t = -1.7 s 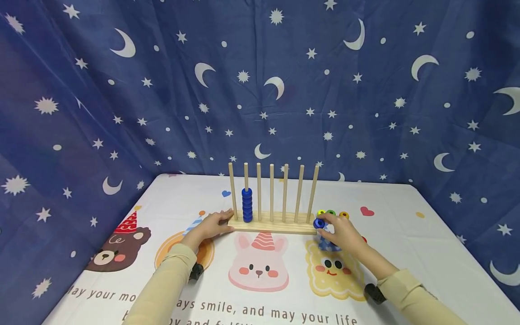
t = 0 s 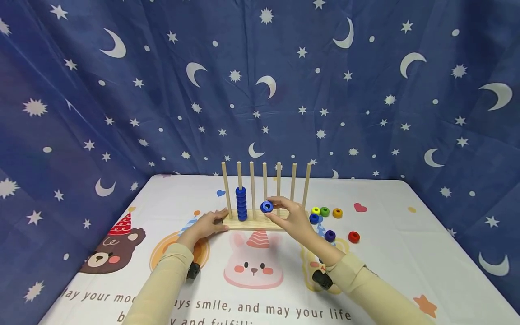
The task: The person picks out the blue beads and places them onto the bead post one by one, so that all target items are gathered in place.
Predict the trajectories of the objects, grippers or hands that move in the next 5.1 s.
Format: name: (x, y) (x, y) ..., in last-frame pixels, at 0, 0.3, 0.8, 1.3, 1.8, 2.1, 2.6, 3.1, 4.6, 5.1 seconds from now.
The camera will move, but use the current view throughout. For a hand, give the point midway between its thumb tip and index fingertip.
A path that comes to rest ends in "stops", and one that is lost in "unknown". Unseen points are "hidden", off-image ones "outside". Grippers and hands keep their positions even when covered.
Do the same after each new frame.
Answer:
blue bead: (266, 207) (260, 199) (251, 186) (248, 175) (243, 165) (243, 161) (241, 157) (240, 158) (240, 185) (240, 185)
right hand: (266, 208) (259, 201) (251, 187) (246, 177) (242, 167) (241, 162) (239, 157) (238, 159) (241, 161) (247, 161)

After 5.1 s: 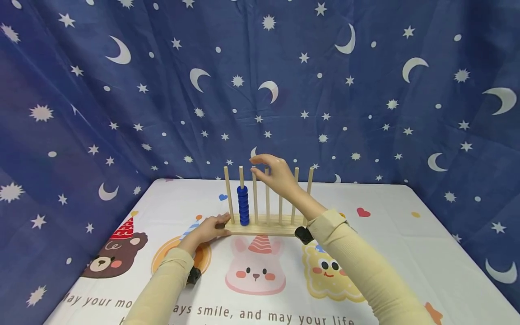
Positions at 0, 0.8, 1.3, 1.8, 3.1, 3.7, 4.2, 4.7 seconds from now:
right hand: (250, 165) (272, 178) (286, 190) (299, 207) (316, 222) (313, 223) (312, 227) (314, 229)

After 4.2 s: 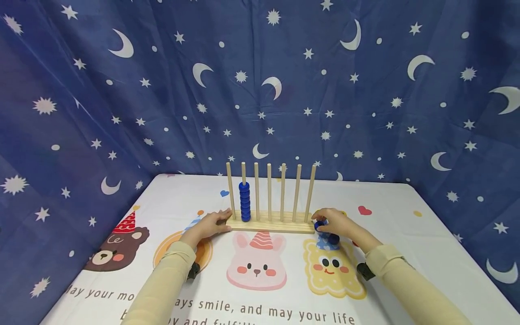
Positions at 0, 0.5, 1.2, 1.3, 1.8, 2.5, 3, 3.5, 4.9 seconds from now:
blue bead: (319, 225) (319, 225) (320, 226) (320, 226) (317, 228) (307, 226) (300, 224) (289, 221) (257, 201)
right hand: (313, 224) (316, 226) (316, 226) (317, 226) (313, 227) (304, 226) (296, 224) (285, 220) (255, 202)

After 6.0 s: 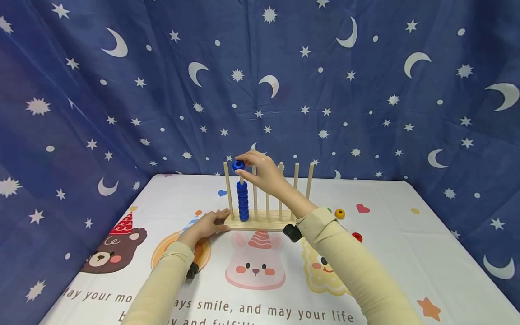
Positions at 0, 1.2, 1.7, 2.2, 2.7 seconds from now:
blue bead: (238, 165) (240, 159) (241, 170) (242, 180) (242, 180)

